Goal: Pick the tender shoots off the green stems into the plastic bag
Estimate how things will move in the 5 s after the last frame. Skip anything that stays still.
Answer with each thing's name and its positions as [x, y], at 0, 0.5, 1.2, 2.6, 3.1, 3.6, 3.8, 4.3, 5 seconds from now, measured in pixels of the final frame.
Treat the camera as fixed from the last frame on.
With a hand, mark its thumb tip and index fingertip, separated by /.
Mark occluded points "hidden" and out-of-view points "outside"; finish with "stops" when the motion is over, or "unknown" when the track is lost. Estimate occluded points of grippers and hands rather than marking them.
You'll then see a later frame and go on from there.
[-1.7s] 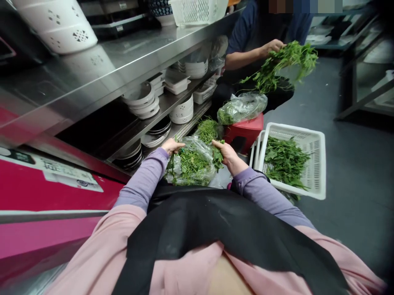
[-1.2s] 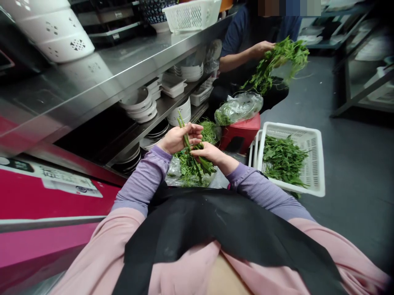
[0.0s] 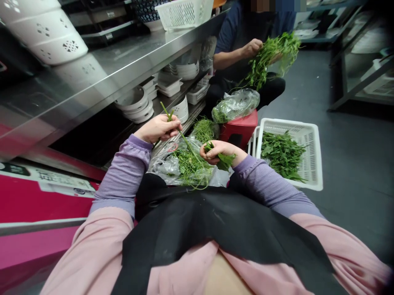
leafy green shoot: [201, 152] [199, 143] [201, 139] [198, 146] [200, 146] [203, 152] [210, 158] [301, 133] hidden
thick green stem: [169, 125] [159, 140] [160, 141] [160, 146] [163, 153] [173, 160] [176, 160] [173, 143] [189, 143]
left hand: [185, 123]/[181, 130] [178, 104]/[177, 114] [176, 107]/[175, 117] [176, 121]/[177, 126] [190, 135]/[189, 139] [199, 139]/[195, 143] [202, 140]/[196, 144] [180, 126]/[182, 130] [191, 124]/[192, 127]
right hand: [207, 155]/[205, 154] [203, 152]/[200, 152] [207, 149]/[206, 155] [202, 149]/[198, 153] [207, 147]/[206, 151] [200, 150]/[199, 150] [202, 149]/[202, 153] [290, 132]/[300, 130] [192, 152]/[189, 155]

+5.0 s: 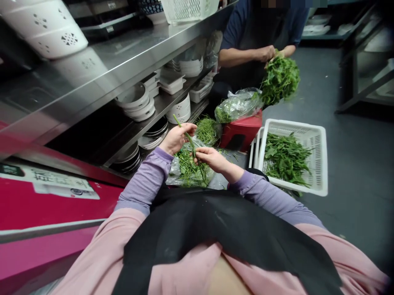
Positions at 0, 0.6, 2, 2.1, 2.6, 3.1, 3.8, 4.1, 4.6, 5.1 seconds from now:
thick green stem: [191, 144] [195, 145] [182, 136] [183, 137] [168, 122] [166, 127] [156, 116] [164, 123] [165, 126] [177, 136]
left hand: [193, 124]/[194, 127] [197, 130]/[196, 137] [171, 109]/[170, 120] [171, 110]/[171, 121] [152, 94]/[152, 108] [151, 101]/[150, 111] [135, 91]/[139, 102] [150, 101]/[151, 111] [152, 103]/[153, 114] [164, 118]/[167, 129]
right hand: [194, 154]/[191, 157] [200, 149]/[199, 145] [196, 158]/[193, 161] [196, 158]/[196, 162] [197, 154]/[196, 156] [196, 165]/[196, 165] [199, 158]/[194, 149] [188, 150]/[185, 150] [191, 151]/[191, 153] unknown

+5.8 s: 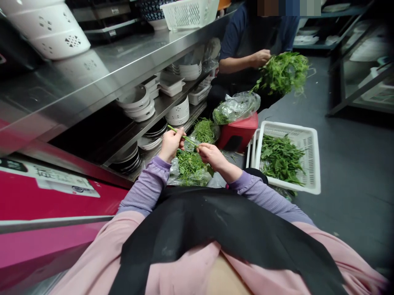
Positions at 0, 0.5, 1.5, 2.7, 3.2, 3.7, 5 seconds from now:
thick green stem: [190, 140] [198, 154] hidden hidden hidden hidden hidden
clear plastic bag of stems: [237, 108] [237, 108] [237, 108] [236, 105] [245, 99] [236, 111] [244, 114]
left hand: [187, 126]/[186, 135] [205, 149]/[198, 152] [208, 155]/[209, 156] [199, 167]/[201, 169] [240, 115]/[242, 113] [210, 120]/[208, 117] [225, 112]/[227, 108]
right hand: [196, 149]/[199, 151] [200, 150]/[201, 153] [266, 143]/[263, 144] [236, 115]/[232, 111] [234, 128]/[228, 127] [250, 117]/[249, 114] [269, 110]/[272, 111]

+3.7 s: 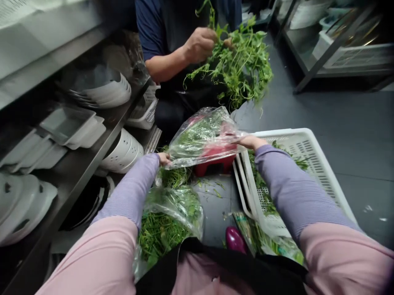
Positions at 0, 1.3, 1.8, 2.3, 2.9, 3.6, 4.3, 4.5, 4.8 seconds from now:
clear plastic bag of stems: [202, 138] [214, 137] [215, 138] [216, 138] [213, 137] [211, 139] [214, 135] [213, 137] [210, 137]
bundle of green stems: [198, 135] [204, 132] [217, 131] [218, 133] [216, 133] [221, 135] [217, 132] stops
left hand: [171, 159]/[168, 153] [187, 144]/[188, 137] [201, 139]/[200, 131] [203, 143]/[204, 137] [205, 145]/[207, 139] [204, 146]/[207, 140] [212, 158]/[216, 150] [197, 184]/[198, 174] [173, 176]/[170, 165]
right hand: [223, 141]/[219, 134] [243, 122]/[247, 121] [248, 129]/[245, 127] [231, 130]/[229, 131] [234, 129]/[232, 125] [243, 123]/[250, 125] [215, 172]/[220, 174] [190, 177]/[192, 181] [205, 154]/[202, 154]

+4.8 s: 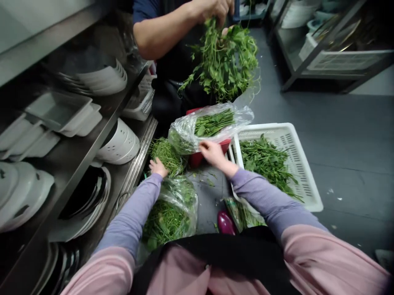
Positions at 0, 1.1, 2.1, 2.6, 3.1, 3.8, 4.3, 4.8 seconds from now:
clear plastic bag of stems: [206, 129] [209, 126] [217, 134] [211, 130] [222, 128] [215, 128] [212, 128] [213, 131]
bundle of green stems: [213, 124] [215, 118] [218, 117] [221, 118] [214, 112] [206, 109] [87, 161] hidden
left hand: [170, 166]/[166, 156] [218, 133]/[212, 124] [214, 122]/[217, 117] [219, 131]/[218, 124] [215, 123]/[214, 115] [209, 117]/[207, 115] unknown
right hand: [202, 145]/[199, 145] [219, 145]/[217, 140] [219, 131]/[218, 129] [216, 131]/[216, 125] unknown

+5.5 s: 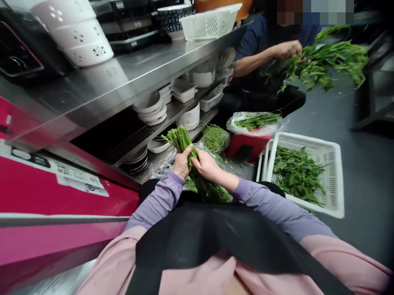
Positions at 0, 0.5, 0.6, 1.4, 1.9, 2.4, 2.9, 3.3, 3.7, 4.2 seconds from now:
bundle of green stems: [193, 162] [185, 160] [187, 160] [153, 146] [175, 149] [183, 146] [175, 146] [168, 141] [153, 132] [154, 132]
long thin green stem: hidden hidden hidden [320, 90] [213, 142] [209, 158] [200, 153] [186, 136] [175, 126] [180, 126]
left hand: [193, 146]/[190, 143] [186, 143]/[183, 142] [186, 145]/[184, 143] [151, 136]/[143, 135] [184, 142]/[183, 140] [192, 144]/[193, 135] [183, 138]/[181, 133] [174, 131]/[170, 128] [156, 116]/[151, 114] [155, 114]/[150, 114]
right hand: [191, 158]/[190, 152] [192, 153]/[191, 151] [193, 152]/[192, 151] [317, 85]/[304, 87] [204, 134]/[206, 138] [199, 150]/[194, 155] [199, 148]/[195, 151] [210, 137]/[208, 140] [216, 142]/[212, 136] [203, 148]/[205, 145]

